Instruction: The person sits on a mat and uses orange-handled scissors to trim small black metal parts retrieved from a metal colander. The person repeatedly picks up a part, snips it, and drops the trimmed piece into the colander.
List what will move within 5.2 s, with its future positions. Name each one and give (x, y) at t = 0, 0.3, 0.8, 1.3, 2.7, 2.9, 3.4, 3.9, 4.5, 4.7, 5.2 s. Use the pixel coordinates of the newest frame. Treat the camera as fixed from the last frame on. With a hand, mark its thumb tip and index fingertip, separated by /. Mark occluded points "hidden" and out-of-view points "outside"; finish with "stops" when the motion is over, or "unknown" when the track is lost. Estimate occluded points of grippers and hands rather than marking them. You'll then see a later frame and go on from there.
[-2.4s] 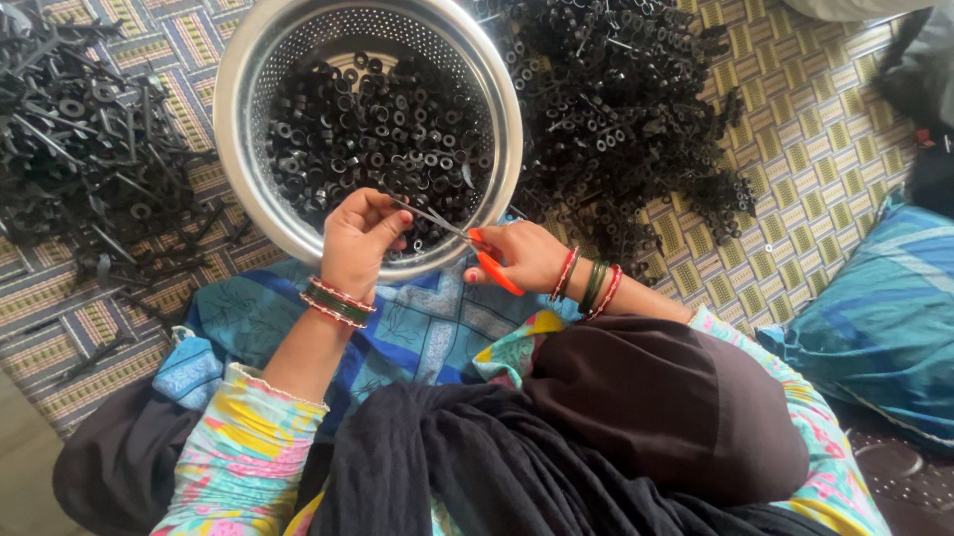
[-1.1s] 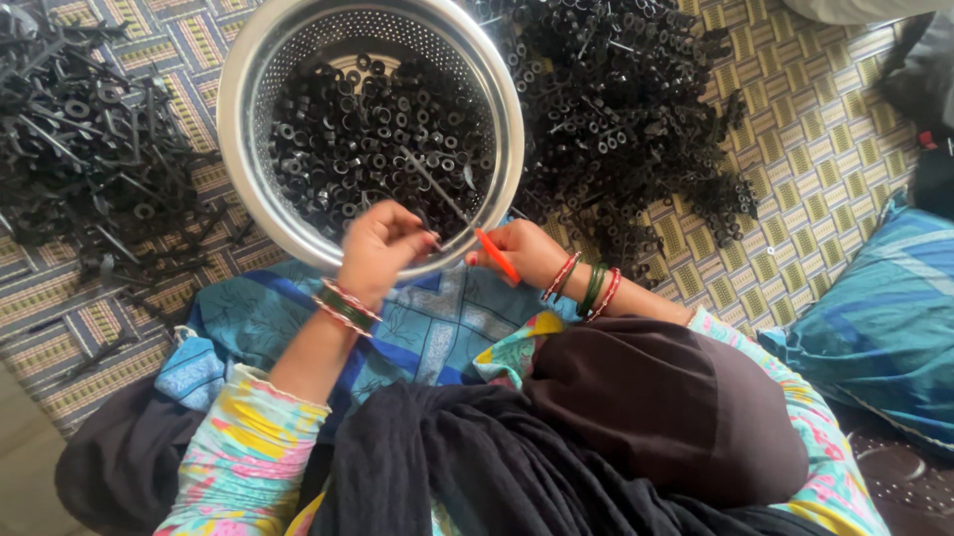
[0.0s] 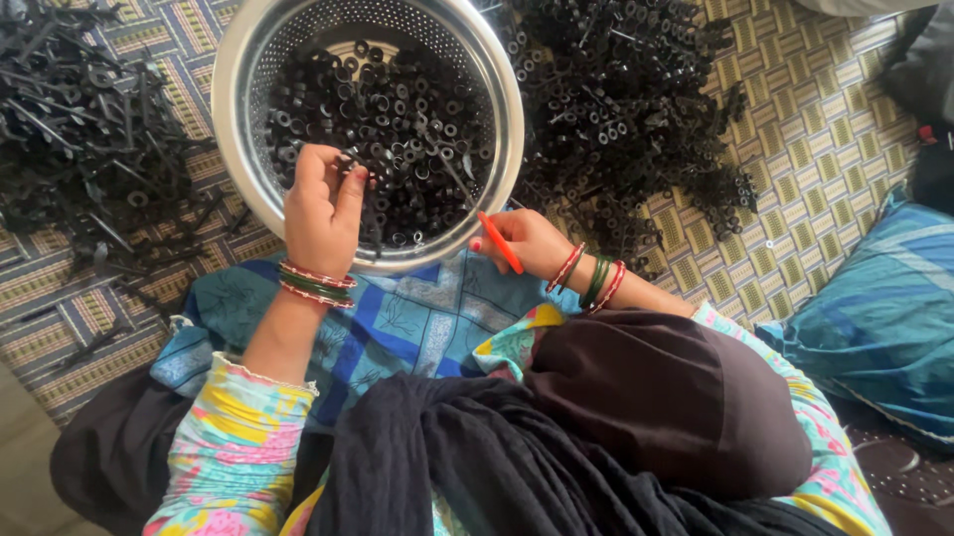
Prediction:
orange-handled scissors: (479, 213) (468, 220) (459, 226) (459, 229) (458, 228) (459, 228) (473, 209) (471, 199) (437, 201) (444, 208) (454, 222)
small black ring cluster: (352, 168) (373, 177) (396, 208) (405, 216) (397, 200) (398, 200) hidden hidden hidden hidden hidden
small black ring cluster: hidden hidden hidden hidden hidden hidden hidden hidden (346, 177) (340, 189) (371, 201)
left hand: (364, 167)/(351, 163) (381, 182)/(363, 171) (425, 210)/(406, 186) (435, 223)/(418, 200) (421, 204)/(411, 200) (396, 189)/(388, 190) (389, 198)/(379, 182) (362, 192)/(368, 186) (372, 142)/(369, 127) (379, 151)/(361, 131) (421, 170)/(402, 153)
right hand: (473, 243)/(487, 256) (470, 263)/(482, 237) (464, 267)/(472, 229) (466, 269)/(468, 233) (462, 272)/(482, 252) (462, 270)/(481, 253) (472, 247)/(481, 250) (464, 231)/(475, 238) (425, 249)/(442, 229) (421, 248)/(447, 236) (431, 270)/(448, 243)

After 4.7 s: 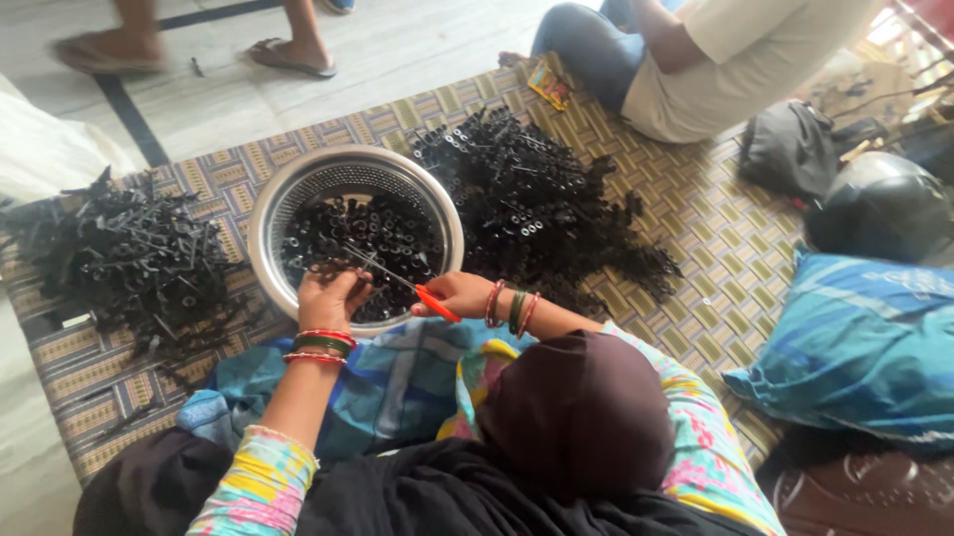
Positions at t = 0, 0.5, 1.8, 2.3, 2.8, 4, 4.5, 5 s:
orange-handled scissors: (413, 287) (420, 294) (427, 298) (414, 286) (416, 298) (422, 300) (424, 302) (427, 269)
small black ring cluster: (335, 272) (357, 278) (388, 287) (363, 272) (363, 274) (384, 287) (357, 275) hidden
left hand: (360, 245)/(349, 235) (389, 254)/(376, 245) (416, 289)/(409, 269) (376, 265)/(375, 253) (375, 259)/(368, 254) (403, 284)/(396, 270) (363, 271)/(355, 258) (395, 304)/(363, 282)
right hand: (396, 314)/(421, 313) (404, 327)/(420, 315) (413, 323)/(433, 323) (403, 306)/(416, 314) (408, 322)/(418, 320) (416, 325)/(432, 326) (421, 330)/(432, 326) (422, 302)/(414, 289)

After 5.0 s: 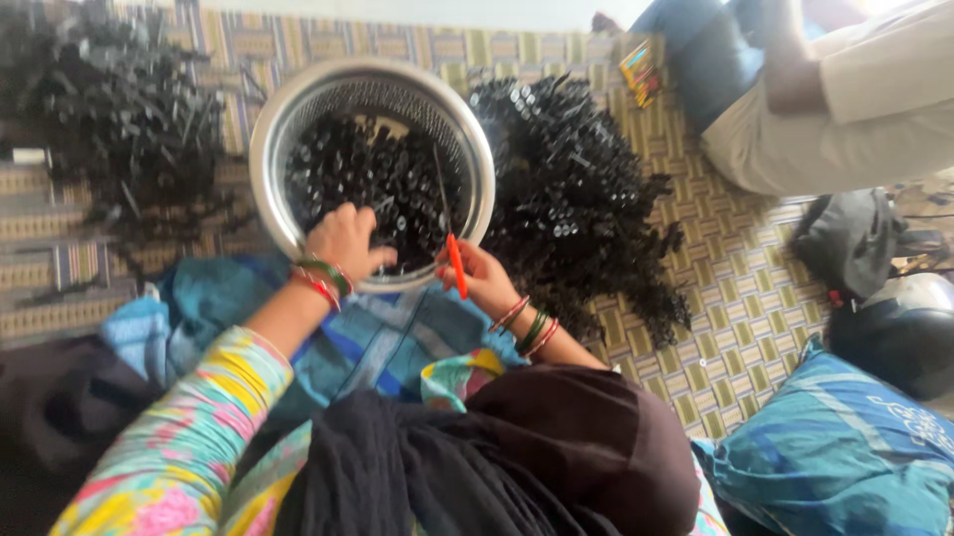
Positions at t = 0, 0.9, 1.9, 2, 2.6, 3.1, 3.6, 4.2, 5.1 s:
orange-handled scissors: (449, 231) (408, 210) (416, 247) (415, 248) (416, 255) (416, 252) (429, 241) (418, 258) (422, 255)
small black ring cluster: hidden (396, 229) (359, 219) (362, 222) (372, 229) (376, 233) (372, 216) (376, 223) (388, 226)
left hand: (401, 254)/(376, 219) (425, 223)/(430, 209) (390, 215)/(383, 198) (393, 219)/(387, 200) (404, 234)/(401, 213) (410, 241)/(407, 217) (384, 218)/(387, 200) (397, 217)/(393, 210) (404, 232)/(401, 212)
right hand: (431, 264)/(427, 246) (403, 240)/(411, 237) (408, 281)/(443, 277) (406, 283)/(441, 277) (403, 286)/(437, 286) (405, 278)/(434, 286) (414, 255)/(426, 281) (407, 287)/(437, 290) (410, 278)/(430, 294)

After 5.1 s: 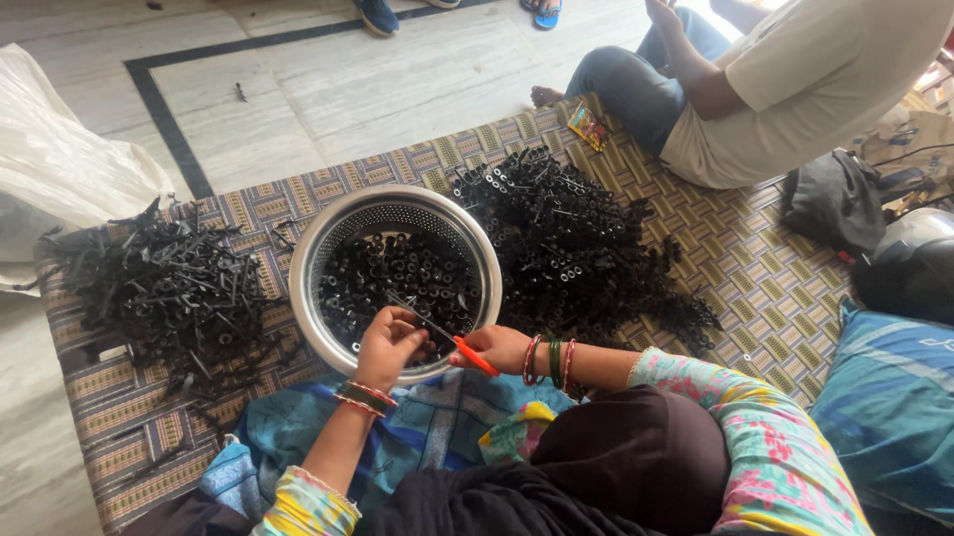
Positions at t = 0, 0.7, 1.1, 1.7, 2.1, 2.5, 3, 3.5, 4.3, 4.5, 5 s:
orange-handled scissors: (452, 338) (458, 325) (454, 313) (463, 316) (460, 317) (466, 315) (465, 316) (459, 318) (455, 298) (458, 296) (478, 281)
small black ring cluster: hidden hidden hidden hidden hidden hidden hidden (365, 315) (371, 306) (405, 325) (409, 334)
left hand: (430, 322)/(423, 306) (225, 282)/(276, 264) (460, 303)/(437, 242) (392, 283)/(389, 263) (472, 329)/(470, 290) (432, 265)/(404, 245) (421, 286)/(410, 251) (372, 311)/(371, 286) (392, 290)/(383, 287) (418, 313)/(408, 301) (432, 324)/(429, 318)
right hand: (447, 362)/(469, 371) (452, 343)/(470, 364) (448, 336)/(465, 356) (456, 339)/(477, 361) (456, 341)/(465, 358) (463, 338)/(471, 357) (459, 339)/(475, 361) (456, 353)/(455, 356) (440, 331)/(433, 323) (440, 325)/(433, 318) (451, 311)/(446, 308)

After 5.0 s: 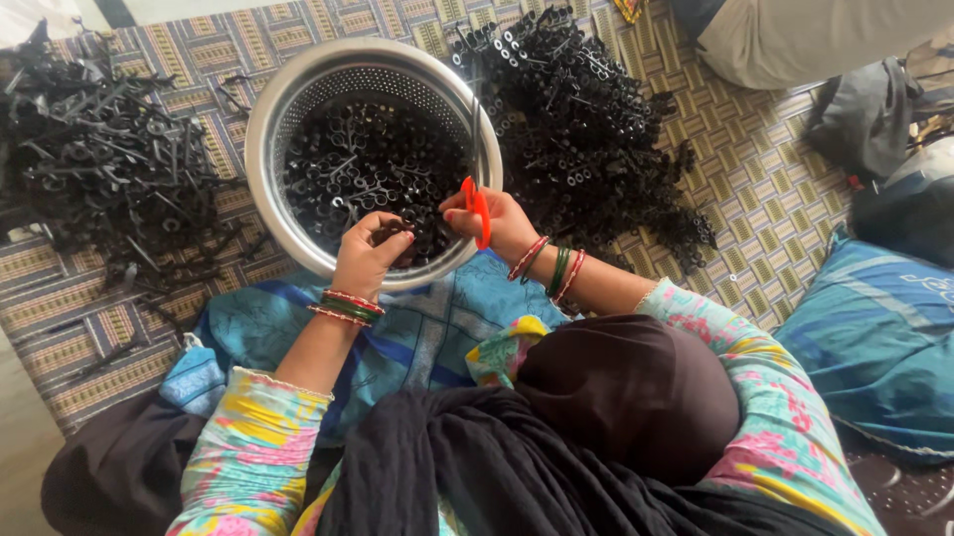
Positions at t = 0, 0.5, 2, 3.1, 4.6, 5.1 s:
orange-handled scissors: (474, 176) (429, 209) (427, 241) (438, 218) (431, 237) (445, 243)
small black ring cluster: (391, 231) (399, 226) (363, 219) (370, 222) (384, 212) hidden
left hand: (417, 222)/(414, 215) (415, 220)/(418, 212) (403, 210)/(385, 193) (383, 206)/(387, 191) (412, 212)/(408, 196) (328, 187)/(326, 179)
right hand: (441, 209)/(434, 204) (412, 259)/(411, 246) (424, 275)/(459, 267) (426, 240)/(451, 264) (424, 269)/(453, 272) (439, 270)/(452, 277)

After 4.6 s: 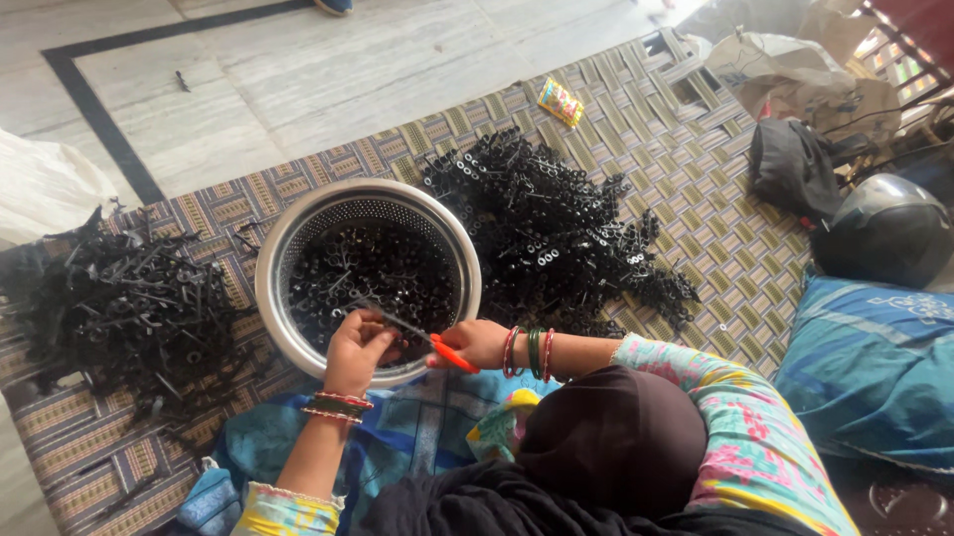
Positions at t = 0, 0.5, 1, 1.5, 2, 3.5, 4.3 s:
orange-handled scissors: (425, 335) (439, 338) (448, 324) (441, 291) (445, 330) (443, 351) (441, 359)
small black ring cluster: hidden hidden hidden (406, 324) (376, 334) (394, 353) (384, 340)
left hand: (404, 314)/(399, 301) (328, 304)/(326, 298) (376, 284)/(341, 247) (404, 317)/(396, 312) (392, 326)/(388, 317) (415, 350)/(411, 333) (404, 334)/(394, 329)
right hand: (421, 365)/(450, 365) (437, 364)/(450, 370) (444, 348)/(460, 367) (430, 336)/(432, 324) (445, 360)/(460, 363) (447, 378)/(461, 372) (446, 393)/(467, 379)

